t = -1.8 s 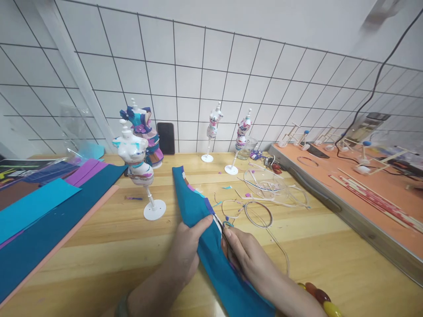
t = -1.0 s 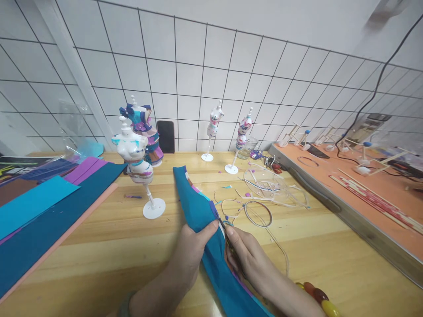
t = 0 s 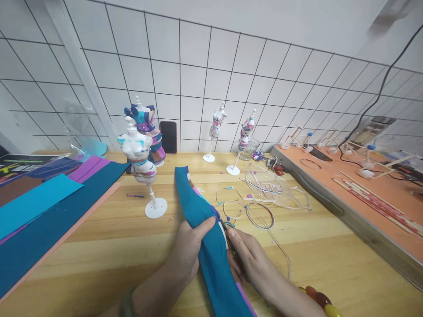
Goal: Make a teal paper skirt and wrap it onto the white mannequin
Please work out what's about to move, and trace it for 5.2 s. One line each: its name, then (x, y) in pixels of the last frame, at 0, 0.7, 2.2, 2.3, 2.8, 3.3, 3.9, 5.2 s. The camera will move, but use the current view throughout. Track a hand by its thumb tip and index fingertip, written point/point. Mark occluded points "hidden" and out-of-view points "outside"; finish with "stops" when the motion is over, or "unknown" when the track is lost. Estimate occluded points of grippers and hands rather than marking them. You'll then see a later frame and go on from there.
left hand: (217, 214)/(216, 208) (221, 218)/(217, 210) (221, 220)/(216, 213) (222, 220)/(216, 213) (203, 201)/(216, 206) (207, 208)/(208, 203) (216, 214)/(214, 205) (219, 216)/(216, 209)

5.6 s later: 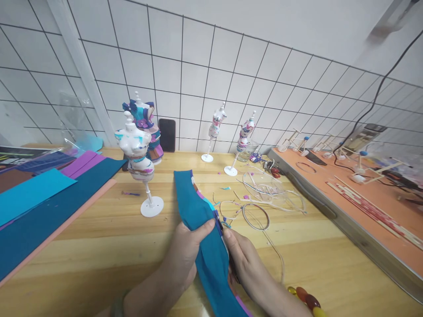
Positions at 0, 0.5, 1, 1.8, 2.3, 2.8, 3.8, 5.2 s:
left hand: (219, 218)/(216, 211) (215, 213)/(218, 211) (205, 217)/(206, 204) (210, 208)/(208, 200) (218, 217)/(215, 206) (217, 217)/(214, 208) (216, 217)/(213, 207) (220, 220)/(216, 213)
right hand: (224, 230)/(222, 253) (226, 229)/(222, 251) (223, 229)/(222, 252) (223, 232)/(222, 252) (224, 231)/(217, 251) (224, 230)/(213, 246) (223, 229)/(219, 251) (225, 229)/(219, 248)

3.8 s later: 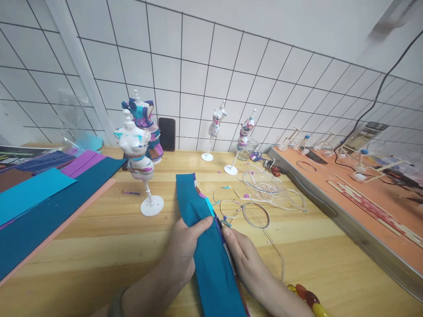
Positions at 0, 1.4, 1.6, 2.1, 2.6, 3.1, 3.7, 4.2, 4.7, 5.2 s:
left hand: (216, 216)/(213, 205) (220, 219)/(216, 211) (220, 220)/(215, 213) (207, 202)/(216, 203) (214, 213)/(210, 204) (217, 218)/(213, 206) (219, 219)/(215, 208) (219, 219)/(215, 208) (204, 202)/(217, 202) (214, 211)/(211, 204)
right hand: (223, 228)/(219, 249) (225, 228)/(219, 247) (225, 227)/(221, 247) (223, 229)/(223, 251) (224, 230)/(215, 245) (225, 228)/(215, 244) (225, 226)/(214, 241) (226, 226)/(218, 242) (226, 225)/(221, 246) (224, 228)/(220, 249)

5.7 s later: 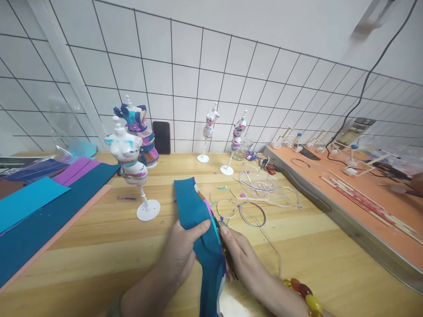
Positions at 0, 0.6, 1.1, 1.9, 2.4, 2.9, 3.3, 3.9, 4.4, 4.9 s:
left hand: (212, 219)/(209, 212) (213, 218)/(210, 211) (214, 220)/(209, 211) (214, 220)/(210, 212) (214, 220)/(209, 210) (201, 205)/(206, 200) (206, 213)/(204, 203) (211, 218)/(206, 203) (215, 221)/(209, 208) (215, 221)/(208, 208)
right hand: (220, 227)/(218, 254) (219, 228)/(219, 256) (218, 227)/(218, 255) (218, 227)/(217, 252) (219, 227)/(218, 251) (218, 228)/(218, 253) (220, 229)/(219, 256) (220, 228)/(215, 253) (223, 224)/(205, 231) (223, 224)/(206, 236)

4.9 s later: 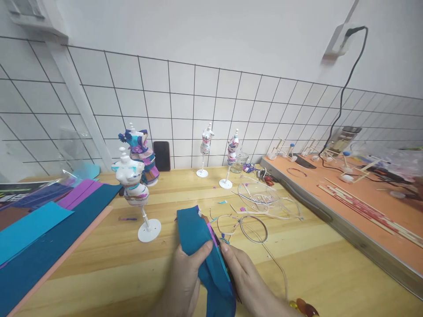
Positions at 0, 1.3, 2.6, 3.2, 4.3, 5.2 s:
left hand: (214, 239)/(208, 225) (214, 239)/(208, 227) (191, 220)/(202, 215) (206, 230)/(201, 215) (209, 235)/(207, 224) (209, 237)/(207, 227)
right hand: (222, 242)/(207, 255) (220, 243)/(207, 258) (221, 243)/(217, 266) (219, 247)/(210, 271) (217, 245)/(205, 260) (216, 244)/(205, 259)

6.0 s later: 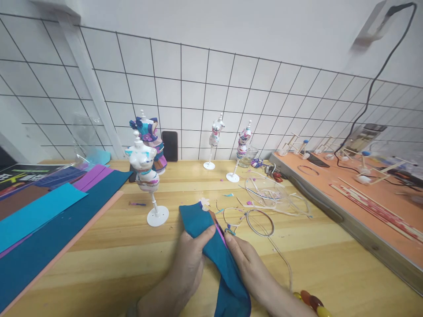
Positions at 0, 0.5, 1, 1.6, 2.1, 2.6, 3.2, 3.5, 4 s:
teal-topped stack of colored paper strips: (217, 253) (218, 255) (219, 254) (212, 246) stops
left hand: (216, 223)/(215, 215) (219, 227)/(215, 217) (219, 228)/(216, 219) (201, 211)/(211, 208) (208, 218)/(212, 215) (212, 217)/(213, 220) (212, 220)/(212, 212) (210, 218)/(210, 210) (213, 221)/(209, 214)

